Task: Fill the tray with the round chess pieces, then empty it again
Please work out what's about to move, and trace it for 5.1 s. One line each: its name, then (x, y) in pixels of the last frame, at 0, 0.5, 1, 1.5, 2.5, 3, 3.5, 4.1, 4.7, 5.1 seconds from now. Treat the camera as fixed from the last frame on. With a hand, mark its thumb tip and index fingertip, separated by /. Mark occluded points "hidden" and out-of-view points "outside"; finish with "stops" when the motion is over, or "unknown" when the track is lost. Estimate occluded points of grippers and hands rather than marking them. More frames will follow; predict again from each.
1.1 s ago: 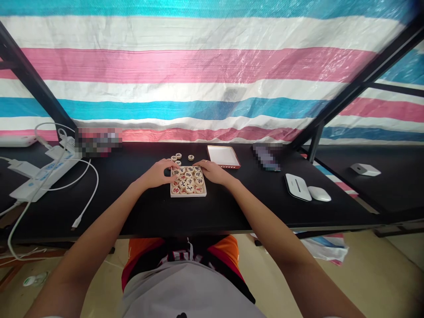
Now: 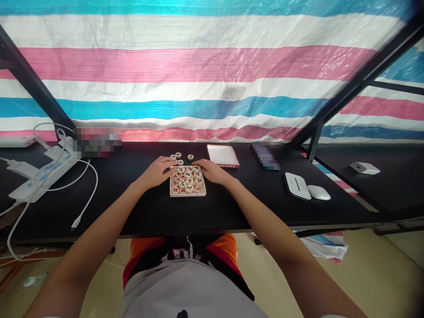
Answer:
round wooden chess piece: hidden (178, 175) (170, 164) (163, 165) hidden hidden (167, 164) (167, 164) (167, 164) hidden
round wooden chess piece: hidden hidden hidden hidden (183, 177) (180, 174) (158, 162) (162, 160) stops
left hand: (176, 169)/(180, 165) (180, 176)/(181, 174) (171, 167)/(169, 166) (168, 168)/(165, 168) (184, 179)/(190, 177) (183, 178)/(183, 177) (160, 162)/(159, 163) (166, 168)/(166, 162) (169, 167)/(163, 160) (167, 170)/(170, 168)

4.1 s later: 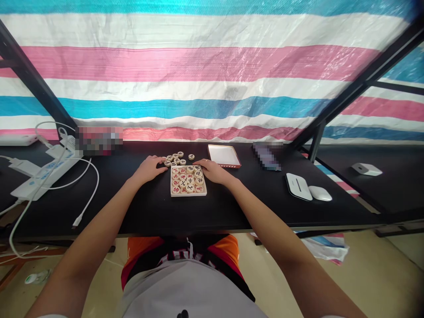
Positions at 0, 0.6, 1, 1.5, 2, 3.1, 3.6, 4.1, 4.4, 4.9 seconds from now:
round wooden chess piece: hidden hidden hidden hidden hidden (184, 183) (184, 183) (184, 183) (183, 181) (170, 163)
left hand: (167, 168)/(167, 161) (169, 166)/(163, 160) (167, 170)/(170, 168) (165, 170)/(173, 164) (169, 170)/(179, 166) (165, 167)/(168, 168) (168, 167)/(171, 166) (180, 177)/(183, 172) (184, 189)/(187, 180) (171, 167)/(171, 162)

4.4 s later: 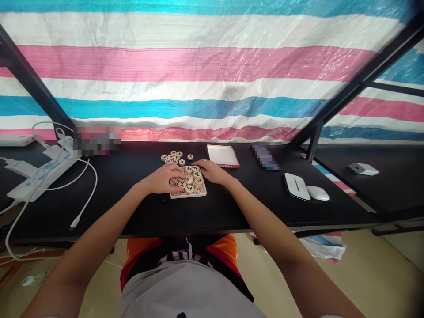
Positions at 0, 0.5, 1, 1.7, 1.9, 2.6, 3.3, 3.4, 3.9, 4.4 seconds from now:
round wooden chess piece: (182, 181) (169, 163) (163, 164) (165, 162) (164, 162) (163, 160) hidden hidden hidden hidden
round wooden chess piece: (189, 187) (189, 187) (189, 187) (189, 187) (189, 187) (187, 183) (164, 165) (163, 163) (166, 162) (167, 162)
left hand: (183, 189)/(186, 180) (170, 167)/(170, 162) (164, 168)/(163, 164) (166, 166)/(166, 166) (183, 178)/(184, 175) (188, 187)/(189, 182) (167, 168)/(160, 167) (166, 166)/(159, 170) (164, 165)/(163, 167) (172, 166)/(172, 168)

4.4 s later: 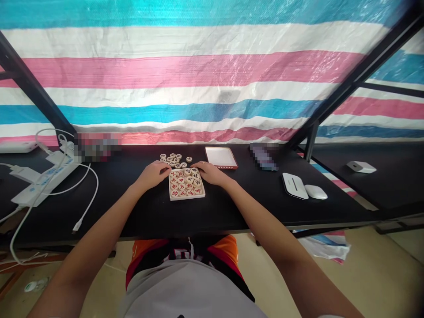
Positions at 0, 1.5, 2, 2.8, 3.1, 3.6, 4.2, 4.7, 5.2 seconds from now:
round wooden chess piece: hidden hidden hidden (183, 176) (181, 177) (181, 174) (177, 170) (157, 166) (160, 163)
left hand: (171, 170)/(171, 171) (182, 177)/(186, 172) (183, 178)/(186, 174) (183, 179)/(185, 177) (182, 177)/(184, 178) (183, 178)/(186, 176) (178, 173)/(177, 172) (159, 167)/(154, 170) (159, 168)/(158, 168)

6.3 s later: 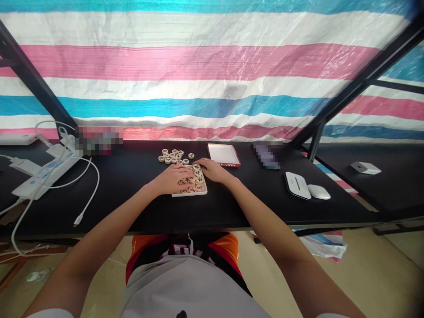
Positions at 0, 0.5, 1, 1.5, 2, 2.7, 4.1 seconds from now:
round wooden chess piece: (191, 181) (191, 181) (163, 168) (167, 164) stops
left hand: (191, 185)/(196, 178) (192, 185)/(192, 183) (165, 171)/(160, 171) (167, 167)/(168, 167) (167, 168)/(169, 165) (195, 187)/(199, 181) (198, 192)/(205, 191)

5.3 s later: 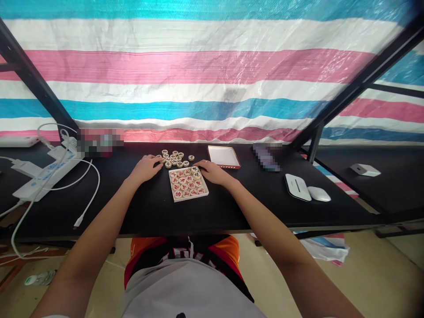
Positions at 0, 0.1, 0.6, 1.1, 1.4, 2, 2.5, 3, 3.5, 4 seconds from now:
left hand: (163, 164)/(164, 161) (163, 165)/(164, 161) (159, 163)/(159, 158) (154, 164)/(153, 163) (157, 164)/(157, 162) (161, 164)/(163, 162) (165, 167)/(166, 158) (173, 167)/(169, 152) (177, 167)/(173, 146) (181, 169)/(180, 148)

